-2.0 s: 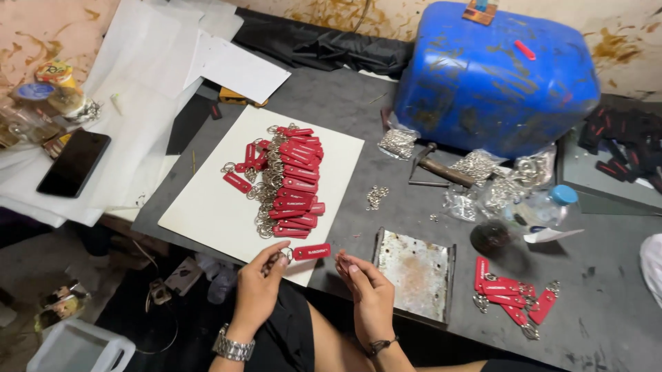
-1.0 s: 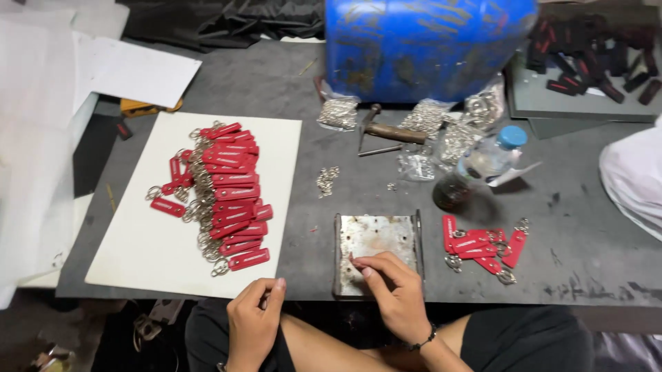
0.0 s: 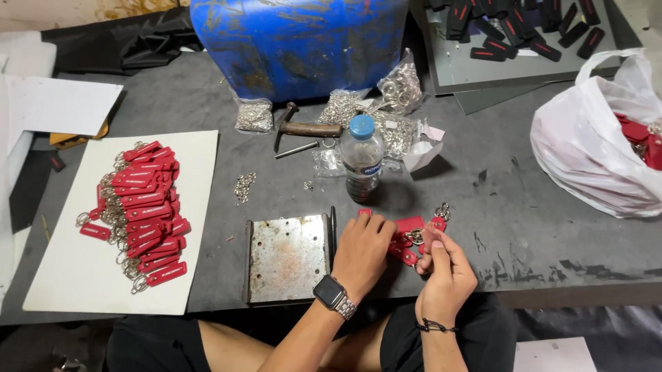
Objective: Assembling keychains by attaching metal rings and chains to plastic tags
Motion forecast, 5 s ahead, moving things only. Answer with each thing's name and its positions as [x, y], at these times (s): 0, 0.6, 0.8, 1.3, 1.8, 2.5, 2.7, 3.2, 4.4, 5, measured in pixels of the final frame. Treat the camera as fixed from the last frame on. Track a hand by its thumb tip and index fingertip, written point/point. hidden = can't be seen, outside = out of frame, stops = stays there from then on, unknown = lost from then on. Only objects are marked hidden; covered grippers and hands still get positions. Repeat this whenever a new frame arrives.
red keychain tag with metal ring: [394, 238] [290, 258] [287, 263] [296, 258] [312, 258] [312, 258] [312, 258] [312, 258] [312, 258] [273, 267]
clear plastic bottle with blue cap: [362, 160] [362, 160] [362, 160] [362, 160] [362, 160] [372, 188] [340, 199] [336, 207] [357, 162] [357, 162]
small pinkish wiping pad: [428, 234] [373, 247] [369, 247] [357, 248] [366, 233] [412, 226] [416, 226] [403, 230] [398, 229] [336, 255]
left hand: [383, 239]/[389, 230] [286, 277]/[271, 271] [273, 277]/[274, 253] [296, 258]/[288, 240] [371, 247]/[372, 228] [364, 211]/[373, 158] [333, 215]/[364, 174] [329, 214]/[374, 190] [351, 203]/[305, 146] [271, 278]/[265, 256]
right hand: [438, 245]/[432, 231] [383, 262]/[376, 249] [380, 262]/[374, 249] [366, 264]/[358, 243] [376, 253]/[364, 239] [417, 239]/[407, 220] [419, 239]/[413, 238] [404, 240]/[395, 225] [407, 240]/[396, 222] [346, 272]/[339, 260]

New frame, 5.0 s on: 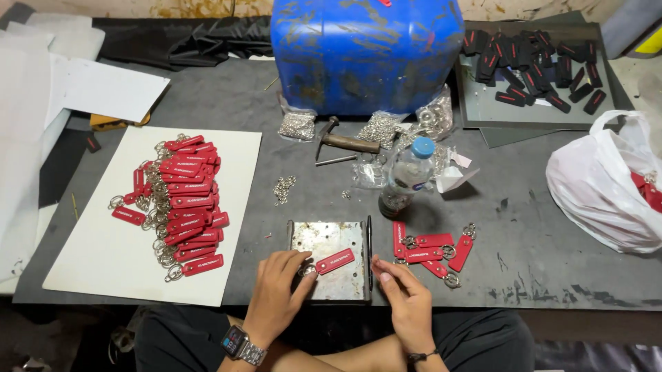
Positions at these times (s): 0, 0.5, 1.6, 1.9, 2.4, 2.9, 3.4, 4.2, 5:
red keychain tag with metal ring: [334, 261] [316, 257] [300, 259] stops
small pinkish wiping pad: [374, 261] [340, 260] [325, 251] [319, 258] [316, 266] [304, 261] [325, 245] [307, 263] [309, 261]
left hand: [313, 276]/[309, 255] [310, 280]/[307, 263] [303, 280]/[299, 267] [302, 280]/[296, 268] [302, 280]/[296, 268] stops
right hand: [383, 278]/[376, 267] [343, 272]/[339, 258] [330, 265]/[322, 246] [325, 275]/[317, 254] [323, 280]/[316, 260] [309, 281]/[300, 258] [334, 261]/[323, 240] [313, 282]/[306, 260] [317, 278]/[305, 255]

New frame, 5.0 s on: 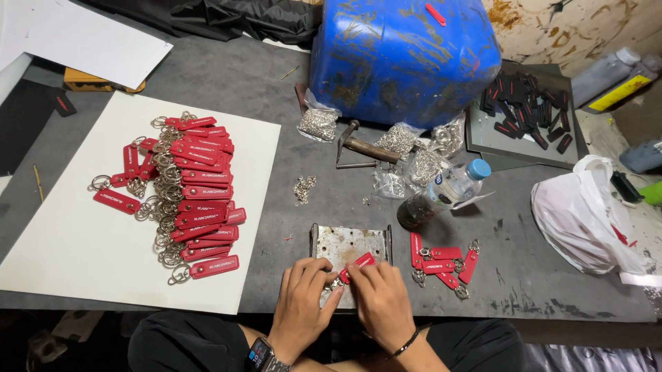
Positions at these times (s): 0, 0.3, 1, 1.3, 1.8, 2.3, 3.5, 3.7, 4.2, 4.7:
red keychain tag with metal ring: [359, 265] [357, 267] [359, 279] [358, 280] [367, 271] [363, 272] stops
small pinkish wiping pad: [350, 268] [372, 248] [374, 267] [361, 275] [358, 269] [355, 271] [351, 279] [348, 283] [353, 275] [363, 277]
left hand: [339, 290]/[333, 279] [339, 291]/[337, 276] [344, 297]/[343, 284] [342, 295]/[339, 287] [343, 297]/[345, 286] [342, 294]/[339, 290] stops
right hand: [355, 286]/[348, 262] [377, 261]/[373, 248] [379, 282]/[373, 265] [366, 292]/[361, 272] [364, 287]/[358, 265] [362, 286]/[355, 266] [362, 292]/[355, 274] [357, 293]/[351, 278] [362, 289]/[354, 270] [366, 291]/[362, 273]

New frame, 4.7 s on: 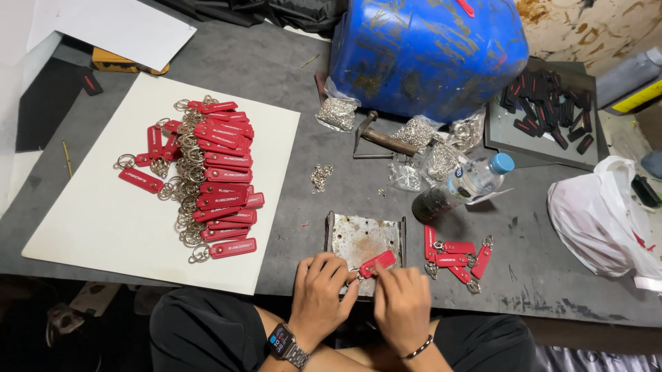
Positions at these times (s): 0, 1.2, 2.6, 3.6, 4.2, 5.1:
small pinkish wiping pad: [376, 267] [369, 260] [417, 268] [368, 248] [370, 243] [383, 245]
left hand: [355, 281]/[352, 281] [355, 278]/[352, 275] [368, 274]/[359, 269] [357, 273]/[357, 259] [358, 275]/[352, 258] [356, 277]/[355, 262]
right hand: [379, 280]/[376, 263] [371, 279]/[368, 257] [422, 281]/[417, 269] [373, 265]/[369, 244] [378, 260]/[372, 241] [390, 261]/[386, 242]

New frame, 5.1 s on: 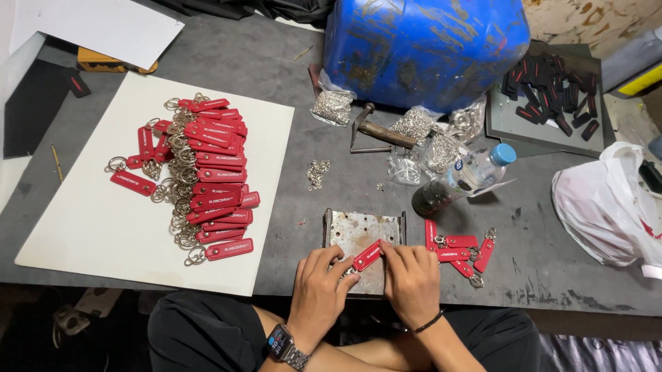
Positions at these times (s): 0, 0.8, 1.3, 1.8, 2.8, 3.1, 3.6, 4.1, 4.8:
red keychain tag with metal ring: [367, 255] [372, 249] [371, 253] [387, 259] [384, 259] [394, 265] [419, 279] [393, 268] [338, 269]
small pinkish wiping pad: [382, 243] [354, 259] [386, 236] [374, 270] [464, 271] [452, 272] [439, 262] [456, 256] [367, 259]
left hand: [355, 277]/[353, 261] [354, 276]/[352, 258] [358, 277]/[352, 261] [367, 280]/[363, 263] [368, 282]/[363, 271] [380, 289]/[376, 276] [405, 299]/[406, 290] [378, 294]/[373, 283] [318, 295]/[316, 280]
right hand: [389, 259]/[384, 240] [362, 276]/[353, 256] [393, 249]/[388, 232] [380, 290]/[374, 271] [469, 285]/[463, 273] [457, 289]/[452, 276] [441, 278]/[442, 259] [460, 271]/[459, 257] [389, 272]/[375, 258]

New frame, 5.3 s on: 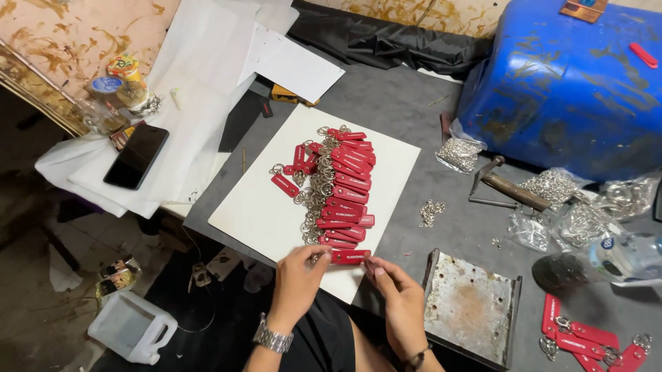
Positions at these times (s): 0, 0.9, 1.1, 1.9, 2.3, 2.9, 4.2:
red keychain tag with metal ring: [593, 335] [593, 335] [593, 335] [598, 336] [485, 317] [532, 331] hidden
clear plastic bottle with blue cap: [600, 263] [600, 263] [600, 263] [600, 263] [600, 263] [600, 263] [546, 284]
small pinkish wiping pad: [367, 261] [536, 326] [613, 345] outside [562, 333] [561, 330] [608, 341]
left hand: [328, 258]/[328, 249] [466, 332]/[472, 325] [547, 351]/[554, 341] [583, 343]/[583, 329] [471, 334]/[470, 309] [535, 316]/[538, 291] [549, 288]/[608, 283]
right hand: [381, 273]/[370, 261] [540, 346]/[540, 331] [616, 368]/[615, 352] outside [564, 352]/[564, 337] [570, 350]/[558, 322] [611, 351]/[594, 326]

